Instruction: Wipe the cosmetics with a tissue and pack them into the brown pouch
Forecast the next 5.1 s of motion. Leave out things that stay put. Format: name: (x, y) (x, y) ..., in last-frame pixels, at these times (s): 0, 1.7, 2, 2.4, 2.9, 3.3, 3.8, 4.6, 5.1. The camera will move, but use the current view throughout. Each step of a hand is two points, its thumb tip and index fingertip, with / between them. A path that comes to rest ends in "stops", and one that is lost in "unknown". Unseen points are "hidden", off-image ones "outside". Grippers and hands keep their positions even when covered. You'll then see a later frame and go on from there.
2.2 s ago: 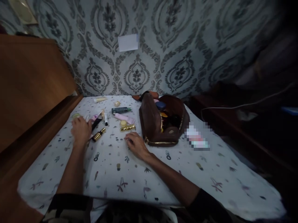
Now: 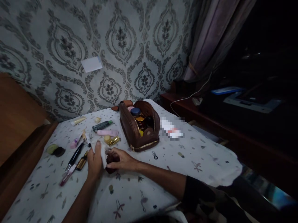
white tissue: (102, 152) (108, 157) (110, 159) (113, 162) (111, 157) (109, 156) (113, 159) (112, 150) (114, 153)
dark red bottle with white cap: (111, 161) (115, 152) (114, 150) (115, 143) (115, 144) (116, 147) hidden hidden hidden
right hand: (107, 168)/(108, 159) (109, 159)/(108, 149) (108, 159)/(109, 146) (114, 145)/(112, 141) (115, 143)/(109, 144) (114, 146)/(108, 144) unknown

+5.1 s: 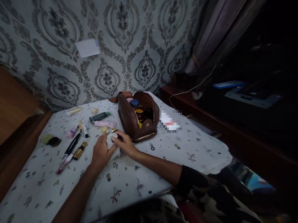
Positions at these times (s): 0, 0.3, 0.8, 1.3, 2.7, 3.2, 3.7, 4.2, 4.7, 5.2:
white tissue: (112, 144) (113, 147) (109, 150) (108, 154) (101, 157) (103, 158) (103, 159) (100, 162) (97, 163) (102, 161)
dark red bottle with white cap: hidden (115, 140) (115, 144) (114, 155) (109, 156) (111, 155) (111, 154) (110, 156) (109, 158) (112, 157)
left hand: (115, 142)/(112, 135) (113, 140)/(112, 136) (111, 141)/(110, 140) (107, 150)/(109, 145) (107, 162)/(99, 150) (108, 164)/(99, 156) (107, 166)/(100, 157) (98, 161)/(99, 159) (97, 155)/(98, 157) (104, 160)/(104, 156)
right hand: (111, 137)/(111, 138) (113, 135)/(112, 138) (112, 140)/(113, 141) (116, 158)/(112, 153) (116, 157)/(113, 154) (118, 156)/(113, 152) stops

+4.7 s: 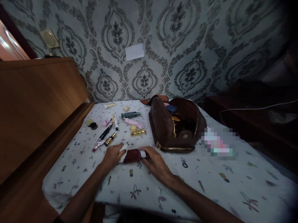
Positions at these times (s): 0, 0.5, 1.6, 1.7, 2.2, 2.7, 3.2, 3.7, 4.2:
white tissue: (122, 155) (128, 156) (130, 160) (129, 160) (128, 158) (129, 158) (129, 157) stops
left hand: (124, 149)/(124, 151) (130, 156)/(130, 152) (132, 166)/(134, 150) (132, 166)/(134, 151) (134, 164)/(134, 151) (133, 163)/(134, 151) (133, 162)/(135, 150) (132, 161)/(134, 145) (130, 157)/(129, 146)
right hand: (145, 159)/(138, 150) (145, 159)/(137, 152) (141, 160)/(134, 152) (141, 160)/(134, 152) (139, 160)/(138, 155) (139, 160)/(135, 154) (140, 156)/(138, 152) (143, 152)/(142, 151) (143, 151)/(144, 153)

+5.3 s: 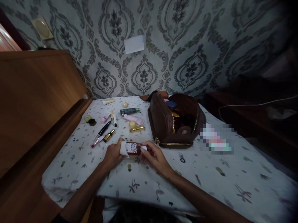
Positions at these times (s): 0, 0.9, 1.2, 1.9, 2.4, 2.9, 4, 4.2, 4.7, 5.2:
white tissue: (123, 149) (124, 148) (124, 149) (125, 149) (139, 152) (131, 150) (177, 151) stops
dark red bottle with white cap: (134, 149) (134, 149) (135, 149) (135, 149) (144, 150) (140, 149) (203, 108) (195, 111) (187, 119) (185, 124)
left hand: (122, 152)/(124, 144) (126, 153)/(127, 139) (129, 154)/(128, 142) (125, 143)/(126, 141) (144, 154)/(142, 144) (135, 153)/(135, 142) (180, 150)/(180, 133) (174, 152)/(182, 137) (170, 156)/(183, 136) (170, 158)/(182, 136)
right hand: (141, 149)/(140, 148) (141, 149)/(143, 150) (141, 148)/(143, 149) (141, 148)/(143, 149) (143, 149)/(143, 149) (142, 147)/(144, 148) (215, 98)/(220, 100) (198, 104)/(205, 104) (188, 118)/(190, 116) (187, 123)/(184, 121)

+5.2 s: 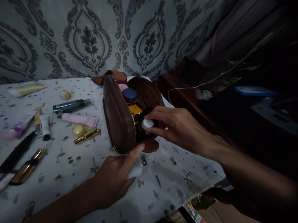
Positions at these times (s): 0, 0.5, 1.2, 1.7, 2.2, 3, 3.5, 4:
white tissue: (136, 169) (135, 169) (134, 170) (115, 182) (84, 175) (82, 162) (80, 160) (57, 148)
left hand: (129, 174)/(142, 145) (129, 174)/(142, 145) (129, 174)/(139, 142) (111, 186)/(122, 166) (85, 169)/(93, 159) (81, 160)/(84, 157) (80, 160)/(84, 153) (55, 151)/(60, 144)
right hand: (147, 126)/(144, 122) (148, 126)/(144, 122) (160, 129)/(155, 130) (154, 133)/(155, 131) (126, 163)/(126, 165) (90, 148)/(79, 141) (88, 149)/(77, 144) (87, 150)/(78, 146)

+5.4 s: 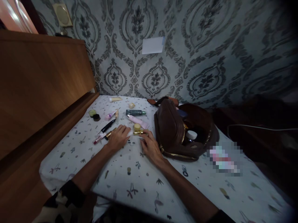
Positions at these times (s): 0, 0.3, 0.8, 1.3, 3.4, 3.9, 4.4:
white tissue: (130, 133) (129, 136) (139, 151) (136, 141) hidden hidden hidden
small white tube with black cap: hidden hidden (142, 140) (144, 134) (129, 129) stops
left hand: (130, 135)/(129, 132) (133, 138)/(133, 134) (144, 155)/(141, 148) (137, 139)/(138, 137) (119, 96)/(115, 97) unknown
right hand: (142, 140)/(137, 136) (141, 136)/(138, 136) (145, 133)/(143, 137) (142, 138)/(140, 135) (140, 142)/(133, 142) (135, 147)/(131, 144) (137, 145)/(133, 143)

